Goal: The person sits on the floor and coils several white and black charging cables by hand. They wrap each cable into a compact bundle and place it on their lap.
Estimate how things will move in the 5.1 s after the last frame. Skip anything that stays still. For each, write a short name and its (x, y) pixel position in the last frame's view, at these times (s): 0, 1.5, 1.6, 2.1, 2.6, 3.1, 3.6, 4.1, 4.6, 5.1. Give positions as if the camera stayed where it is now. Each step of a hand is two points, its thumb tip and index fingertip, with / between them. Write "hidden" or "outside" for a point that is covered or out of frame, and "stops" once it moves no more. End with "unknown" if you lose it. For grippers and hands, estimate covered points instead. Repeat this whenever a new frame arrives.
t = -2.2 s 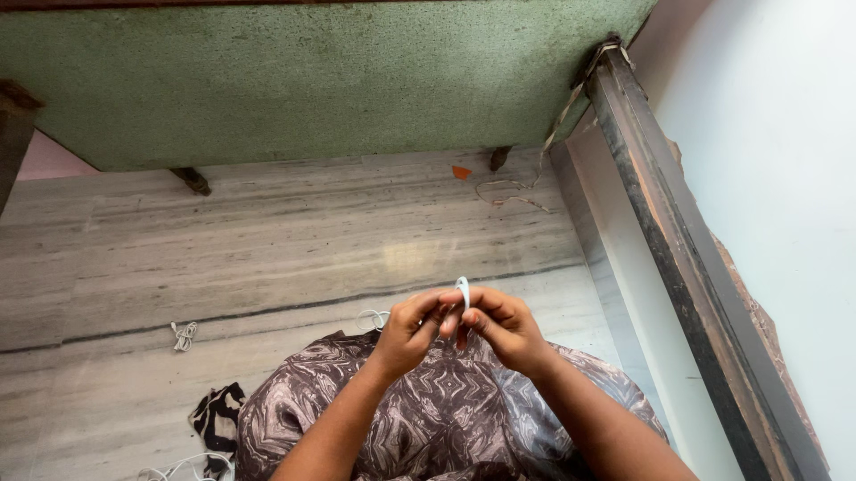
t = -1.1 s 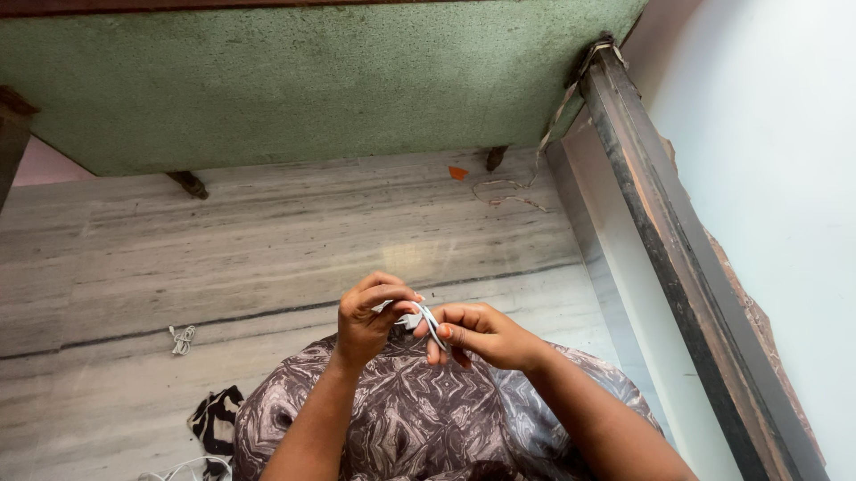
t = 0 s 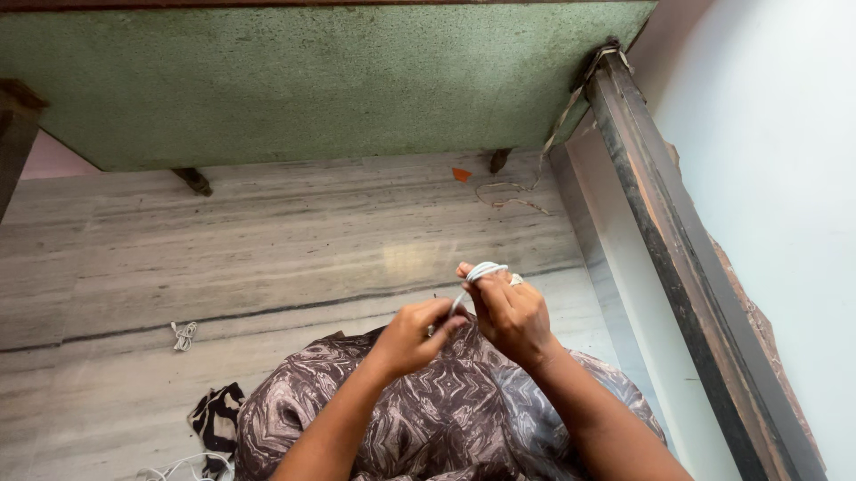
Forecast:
white charging cable with plug adapter: (479, 274) (487, 269) (487, 270) (449, 295) (448, 316) (482, 276) (467, 269) (449, 310) (445, 311) (479, 272)
left hand: (462, 325)/(464, 322) (464, 335)/(476, 320) (464, 330)/(473, 313) (429, 318)/(430, 306) (438, 311)/(451, 295) (461, 324)/(477, 310) (443, 303)/(438, 295) (435, 310)/(432, 297) (428, 302)/(442, 295) (460, 308)/(474, 291)
right hand: (464, 287)/(463, 270) (491, 289)/(469, 269) (480, 291)/(467, 267) (454, 309)/(435, 307) (459, 322)/(441, 334) (491, 301)/(467, 286) (459, 293)/(456, 275) (448, 325)/(439, 326) (467, 309)/(446, 323) (483, 298)/(462, 276)

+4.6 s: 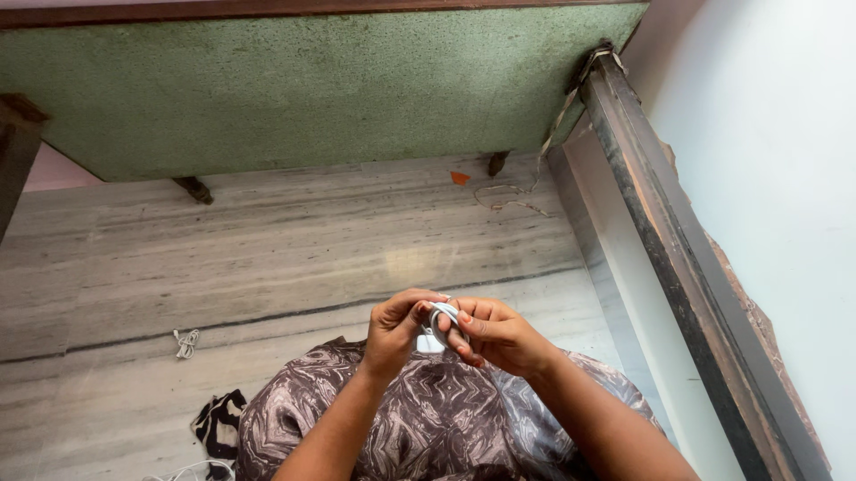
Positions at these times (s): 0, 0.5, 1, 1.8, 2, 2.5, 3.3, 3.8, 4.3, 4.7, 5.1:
white charging cable with plug adapter: (443, 315) (476, 276) (473, 262) (447, 297) (446, 297) (440, 294) (425, 295) (424, 291) (428, 288) (433, 296) (442, 300)
left hand: (426, 307)/(439, 299) (457, 312)/(472, 295) (456, 315)/(456, 305) (442, 308)/(443, 271) (447, 310)/(448, 275) (428, 299)/(428, 285) (428, 300)/(438, 284) (423, 297)/(431, 283) (429, 297)/(428, 265) (433, 309)/(434, 272) (441, 306)/(445, 270)
right hand: (464, 313)/(443, 327) (479, 302)/(459, 281) (459, 289)/(461, 275) (452, 312)/(440, 311) (455, 307)/(441, 303) (450, 302)/(448, 278) (452, 308)/(435, 272) (443, 311)/(431, 270) (448, 307)/(438, 265) (456, 309)/(440, 272) (469, 307)/(447, 279)

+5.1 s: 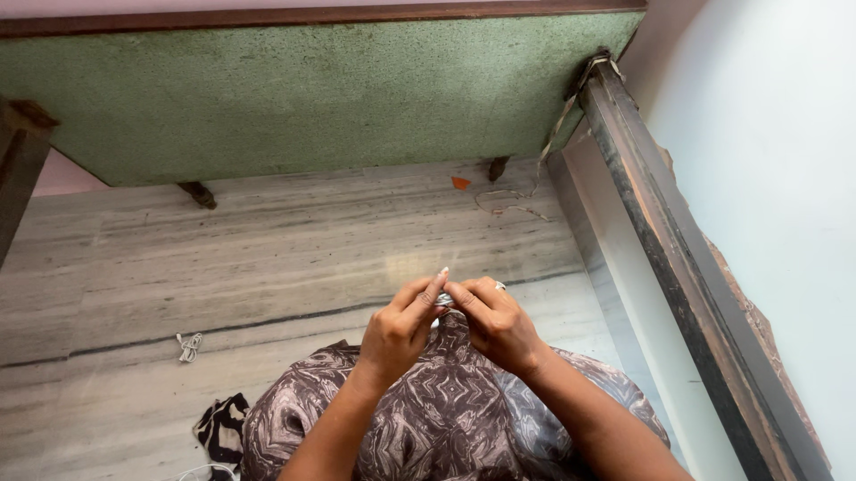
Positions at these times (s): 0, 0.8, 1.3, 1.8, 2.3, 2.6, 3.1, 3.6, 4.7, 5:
white charging cable with plug adapter: (443, 301) (442, 310) (442, 313) (440, 314) (450, 315) (410, 294) (366, 256) (399, 275) (450, 321) (441, 298)
left hand: (442, 307)/(446, 271) (439, 316)/(431, 307) (435, 310)/(435, 300) (438, 312)/(442, 307) (432, 320)/(438, 321) (393, 304)/(412, 311) (357, 269)/(380, 272) (390, 283)/(382, 290) (435, 321)/(440, 317) (421, 306)/(429, 304)
right hand: (469, 307)/(448, 280) (456, 315)/(438, 289) (444, 332)/(435, 295) (449, 323)/(440, 296) (479, 330)/(447, 268) (413, 379)/(404, 334) (438, 329)/(427, 284) (442, 324)/(433, 298) (485, 263)/(457, 296) (481, 272)/(446, 295)

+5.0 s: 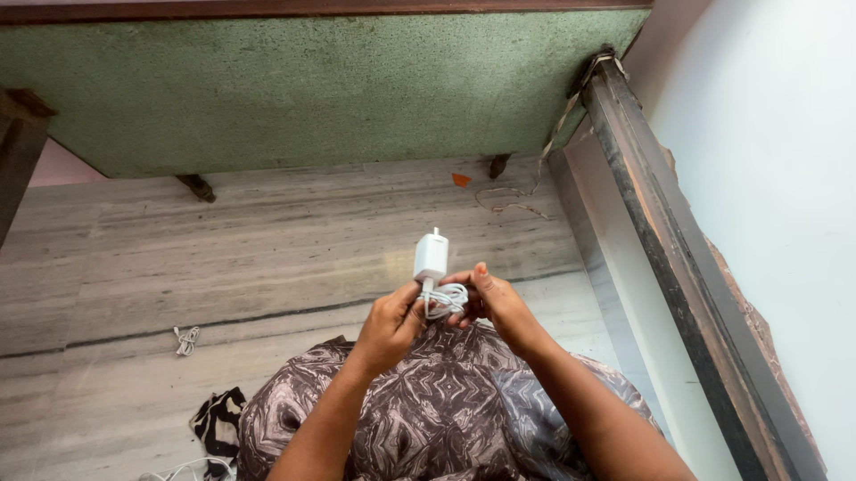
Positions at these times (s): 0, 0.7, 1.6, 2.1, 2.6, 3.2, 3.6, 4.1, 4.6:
white charging cable with plug adapter: (443, 295) (422, 281) (451, 303) (464, 320) (445, 293) (444, 287) (428, 293) (442, 307) (467, 357)
left hand: (423, 302)/(431, 301) (407, 286)/(406, 286) (433, 311)/(449, 286) (444, 321)/(465, 280) (433, 307)/(444, 278) (420, 285)/(431, 283) (434, 303)/(437, 270) (425, 304)/(432, 290) (452, 353)/(463, 345)
right hand: (484, 270)/(449, 292) (460, 290)/(445, 269) (469, 281)/(459, 276) (477, 270)/(468, 270) (470, 298)/(464, 261) (465, 292)/(462, 275) (455, 311)/(441, 290) (460, 326)/(447, 287) (458, 303)/(458, 294)

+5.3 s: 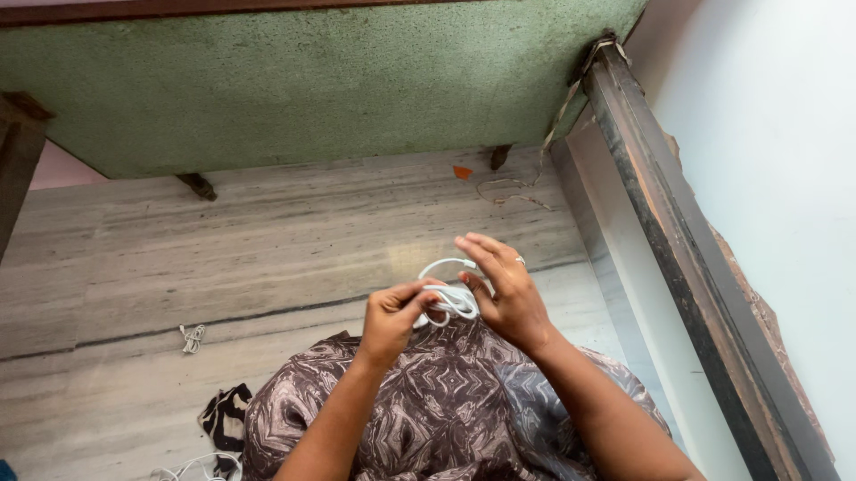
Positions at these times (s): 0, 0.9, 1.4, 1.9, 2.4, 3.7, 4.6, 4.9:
white charging cable with plug adapter: (451, 298) (424, 268) (441, 291) (457, 313) (411, 262) (421, 277) (441, 279) (445, 276)
left hand: (433, 297)/(440, 285) (408, 272)/(415, 267) (429, 289)/(433, 282) (437, 313)/(448, 298) (396, 271)/(387, 256) (404, 280)/(409, 265) (420, 286)/(429, 264) (425, 287)/(432, 263)
right hand: (466, 272)/(464, 245) (460, 276)/(454, 283) (452, 304)/(452, 289) (457, 288)/(451, 281) (426, 319)/(424, 306) (447, 315)/(429, 297) (448, 296)/(450, 284) (460, 295)/(454, 278)

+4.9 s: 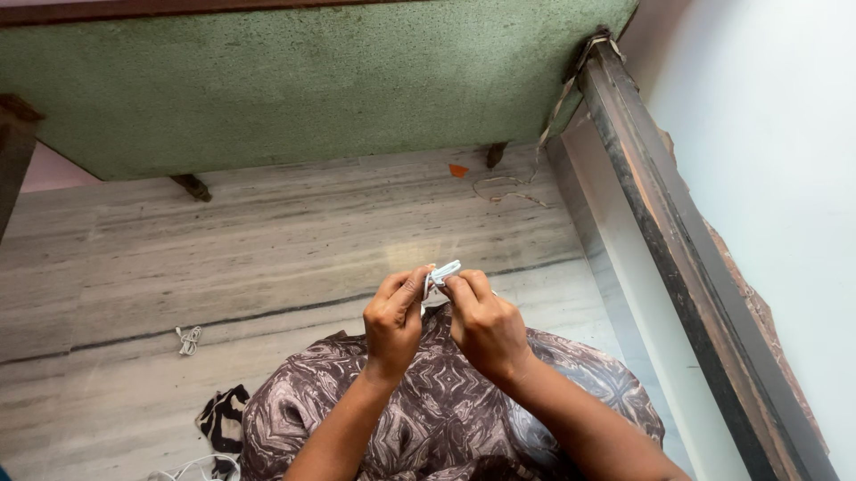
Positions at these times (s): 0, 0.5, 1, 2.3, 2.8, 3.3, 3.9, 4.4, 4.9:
white charging cable with plug adapter: (440, 275) (442, 270) (437, 272) (442, 279) (440, 284) (421, 286) (429, 297) (431, 300) (437, 313)
left hand: (421, 286)/(427, 262) (426, 285)/(433, 264) (425, 286)/(428, 265) (426, 302)/(440, 269) (434, 301)/(432, 270) (426, 292)/(422, 267) (430, 306)/(434, 284) (431, 310)/(437, 288) (436, 325)/(447, 308)
right hand: (455, 293)/(449, 276) (457, 291)/(450, 274) (448, 292)/(439, 274) (450, 287)/(456, 255) (446, 292)/(446, 276) (444, 292)/(428, 273) (444, 313)/(432, 279) (443, 313)/(435, 284) (443, 324)/(442, 300)

